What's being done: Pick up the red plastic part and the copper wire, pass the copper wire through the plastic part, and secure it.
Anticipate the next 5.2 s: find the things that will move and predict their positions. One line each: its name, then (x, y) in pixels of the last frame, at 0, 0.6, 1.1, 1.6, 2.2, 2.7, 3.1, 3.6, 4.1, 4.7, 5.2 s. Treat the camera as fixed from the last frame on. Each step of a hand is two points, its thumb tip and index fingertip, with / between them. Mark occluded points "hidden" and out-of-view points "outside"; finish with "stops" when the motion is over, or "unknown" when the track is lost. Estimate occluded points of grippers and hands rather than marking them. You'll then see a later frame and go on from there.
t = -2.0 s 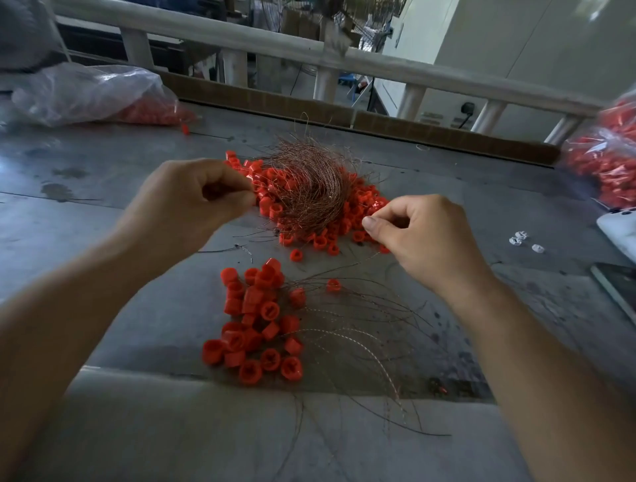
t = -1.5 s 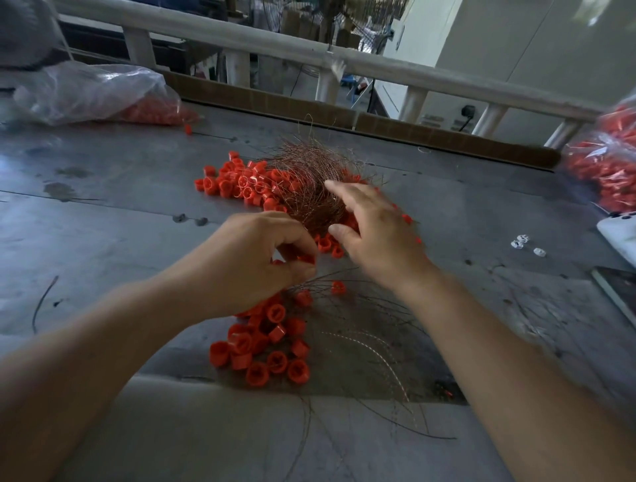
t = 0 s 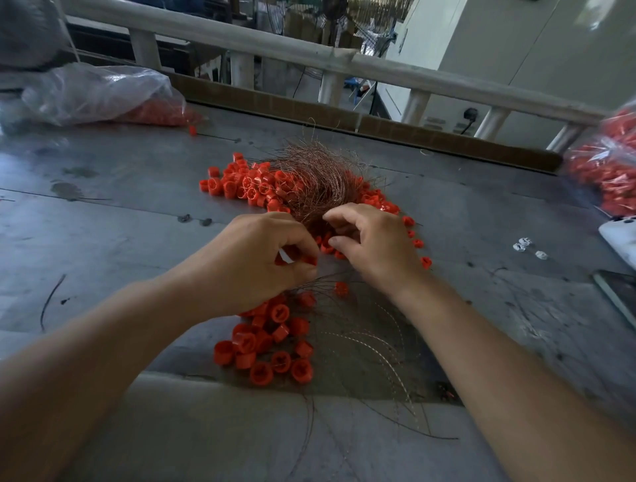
red plastic cap: (309, 260) (291, 236) hidden hidden hidden hidden (322, 215) (321, 221) (325, 213) (331, 210) (340, 210)
thin copper wire: hidden (329, 213) (346, 209) (383, 184) (344, 228) (337, 219) (353, 209) (341, 220) (349, 207) (351, 212) (360, 209)
left hand: (318, 267)/(326, 259) (297, 243)/(323, 225) (324, 222)/(335, 227) (321, 205)/(344, 193) (355, 230)/(354, 229) (331, 223)/(339, 222) (335, 239)/(335, 206) (340, 247)/(344, 202) (336, 243)/(335, 208) (345, 256)/(345, 203) (338, 232)/(352, 201)
right hand: (331, 236)/(321, 213) (336, 217)/(340, 202) (348, 206)/(349, 201) (404, 172)/(430, 154) (331, 233)/(360, 190) (343, 222)/(338, 213) (364, 195)/(360, 197) (348, 211)/(343, 208) (357, 203)/(360, 192) (349, 214)/(358, 209) (358, 209)/(367, 202)

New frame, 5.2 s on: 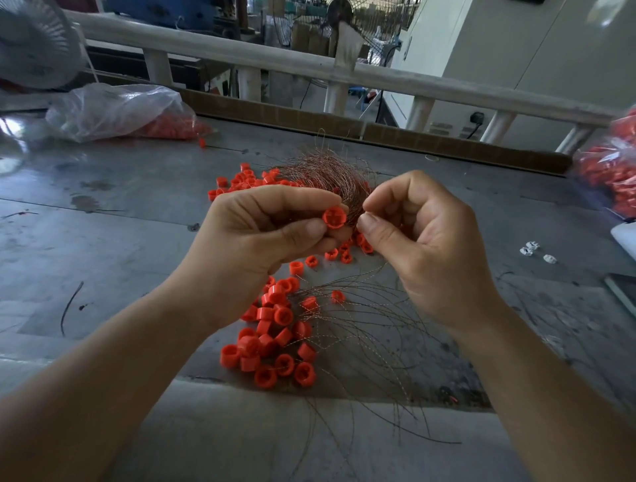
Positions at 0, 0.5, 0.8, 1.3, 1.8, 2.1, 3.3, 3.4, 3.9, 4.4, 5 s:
red plastic cap: (335, 218) (336, 224) (330, 216) (329, 220) (329, 227) (331, 231) (325, 234) (325, 234) (323, 238) (323, 244) (326, 247)
thin copper wire: (355, 216) (355, 228) (370, 218) (365, 258) (369, 269) (368, 269) hidden hidden hidden hidden hidden
red plastic insert: hidden hidden hidden hidden hidden (411, 212) (352, 224) (350, 226) (336, 235) (329, 243) (329, 246)
left hand: (333, 239)/(346, 208) (324, 240)/(351, 215) (320, 234)/(347, 212) (315, 235)/(342, 213) (319, 239)/(346, 217) (320, 247)/(348, 223) (315, 248)/(338, 229) (316, 249)/(339, 231) (317, 252)/(342, 233) (319, 258)/(342, 230) (317, 260)/(343, 244)
right hand: (354, 216)/(361, 209) (335, 235)/(354, 218) (383, 187)/(383, 203) (413, 235)/(417, 240) (391, 250)/(386, 245) (413, 202)/(395, 201) (347, 227)/(342, 220) (347, 224)/(339, 222) (322, 248)/(322, 221) (318, 253)/(318, 217) (316, 255)/(318, 225)

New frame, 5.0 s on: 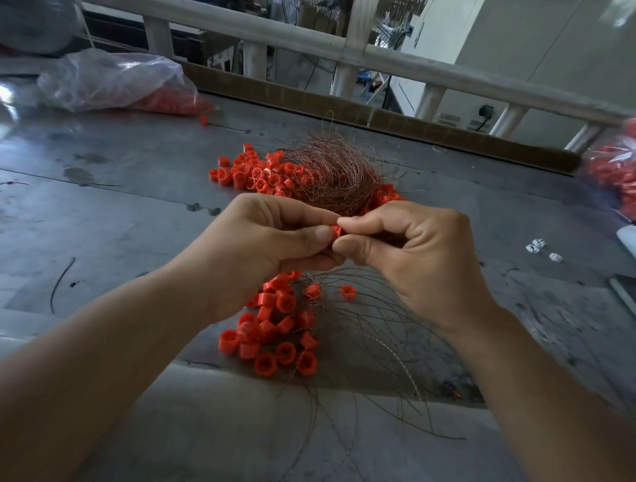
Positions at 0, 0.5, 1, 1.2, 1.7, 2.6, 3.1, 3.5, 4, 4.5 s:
red plastic cap: (336, 233) (346, 238) (341, 243) (339, 240) (311, 203) (271, 243) (254, 260) (254, 260) (254, 260) hidden
thin copper wire: hidden hidden hidden hidden (340, 224) (340, 270) (337, 273) hidden hidden hidden
red plastic insert: (339, 233) (348, 238) (342, 243) (340, 240) (313, 204) (272, 243) (254, 260) (254, 260) (254, 260) hidden
left hand: (330, 245)/(357, 229) (344, 248)/(357, 227) (375, 275)/(371, 181) (362, 261)/(372, 182) (311, 199)/(337, 170) (304, 268)/(317, 252) (292, 221)/(297, 221) (274, 199)/(291, 177) (260, 191)/(263, 174) (343, 246)/(354, 232)
right hand: (329, 240)/(331, 208) (326, 245)/(328, 235) (331, 244)/(332, 242) (326, 248)/(329, 243) (336, 228)/(340, 227) (359, 271)/(363, 275) (361, 258)/(374, 265) (398, 210)/(405, 223) (401, 214)/(408, 227) (365, 201)/(361, 179)

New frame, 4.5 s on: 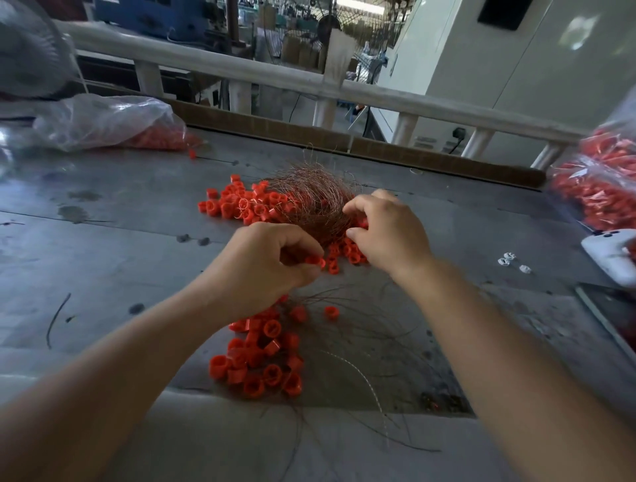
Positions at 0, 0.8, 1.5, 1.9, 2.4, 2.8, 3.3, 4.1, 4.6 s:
red plastic cap: (312, 260) (312, 258) (322, 253) (306, 253) (289, 216) (317, 238) (322, 234) (333, 228) (330, 228)
thin copper wire: hidden (348, 212) (349, 218) (380, 206) (359, 209) (343, 218) (342, 226) (346, 230) (344, 232)
left hand: (323, 270)/(332, 258) (324, 268)/(333, 254) (339, 272)/(346, 247) (312, 259)/(322, 243) (298, 226)/(306, 206) (330, 265)/(331, 233) (330, 259)/(336, 225) (319, 244)/(344, 206) (317, 246)/(341, 209)
right hand: (345, 226)/(340, 206) (354, 216)/(350, 205) (354, 221)/(350, 209) (385, 208)/(388, 196) (361, 219)/(364, 201) (350, 222)/(340, 212) (347, 222)/(343, 223) (347, 228)/(345, 234) (346, 231)/(344, 237)

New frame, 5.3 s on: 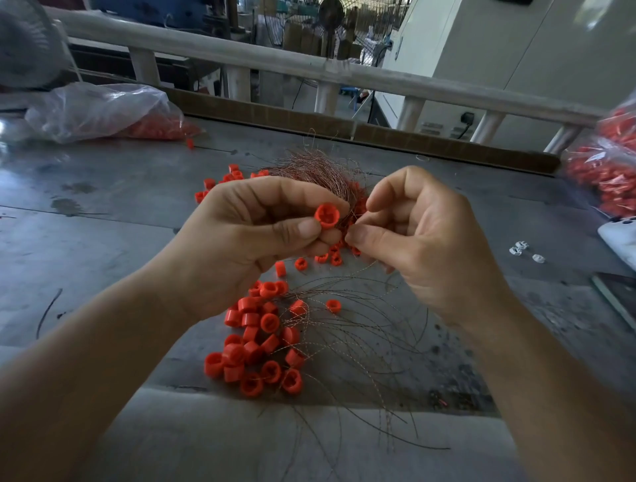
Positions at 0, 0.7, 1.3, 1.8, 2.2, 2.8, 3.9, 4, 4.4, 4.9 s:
red plastic cap: (327, 216) (321, 206) (322, 212) (324, 229) (324, 239) (320, 236) (323, 241) (323, 241) (330, 251) (297, 261)
thin copper wire: (346, 237) (362, 268) (357, 269) hidden hidden hidden hidden hidden hidden hidden
red plastic insert: hidden hidden (400, 237) (375, 219) (353, 231) (326, 236) (326, 241) (325, 241) (332, 251) (299, 261)
left hand: (314, 240)/(342, 216) (309, 228)/(334, 205) (315, 230)/(335, 210) (315, 247)/(340, 227) (316, 253)/(337, 233) (317, 251)/(341, 224) (317, 256)/(346, 238) (317, 257)/(343, 239) (328, 266)/(353, 234) (343, 266)/(347, 188)
right hand: (337, 228)/(365, 209) (405, 233)/(401, 236) (402, 226)/(395, 240) (367, 218)/(356, 215) (350, 227)/(341, 219) (313, 246)/(313, 222) (314, 247)/(319, 212) (315, 247)/(318, 211) (311, 260)/(302, 242) (312, 255)/(315, 256)

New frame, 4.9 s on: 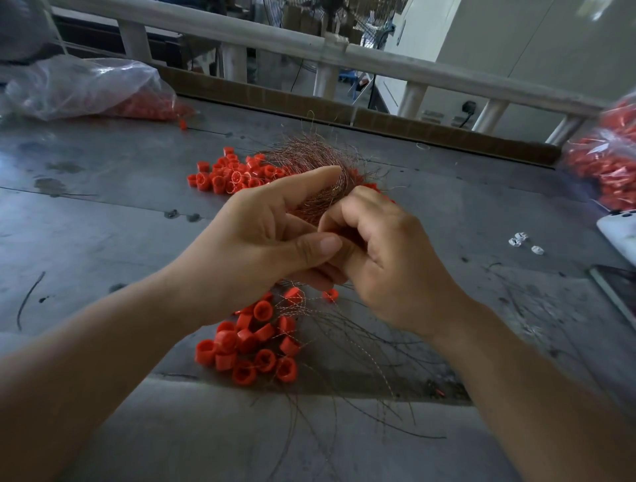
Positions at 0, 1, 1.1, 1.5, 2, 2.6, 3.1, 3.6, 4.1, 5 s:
red plastic cap: (295, 247) (227, 268) (227, 268) (227, 268) (227, 268) (227, 268) (227, 268) hidden hidden hidden
thin copper wire: hidden (329, 208) (327, 212) (315, 275) (309, 276) hidden hidden hidden hidden hidden
red plastic insert: (296, 247) (227, 268) (227, 268) (227, 268) (227, 268) (227, 268) (227, 268) hidden hidden hidden
thin copper wire: hidden hidden hidden hidden hidden hidden hidden (328, 189) (318, 203) (321, 203)
left hand: (345, 251)/(350, 170) (305, 209)/(310, 171) (282, 204)/(295, 177) (283, 280)/(291, 252) (246, 210)/(261, 204) (258, 220)/(258, 211) (231, 181)/(237, 186) (301, 188)/(302, 166) (278, 186)/(302, 186) (316, 200)/(321, 203)
right hand: (311, 240)/(314, 241) (350, 202)/(344, 218) (350, 214)/(346, 234) (323, 281)/(331, 292) (341, 259)/(341, 263) (406, 162)/(407, 196) (406, 173)/(408, 206) (342, 192)/(348, 188) (330, 203)/(335, 223) (313, 206)/(325, 177)

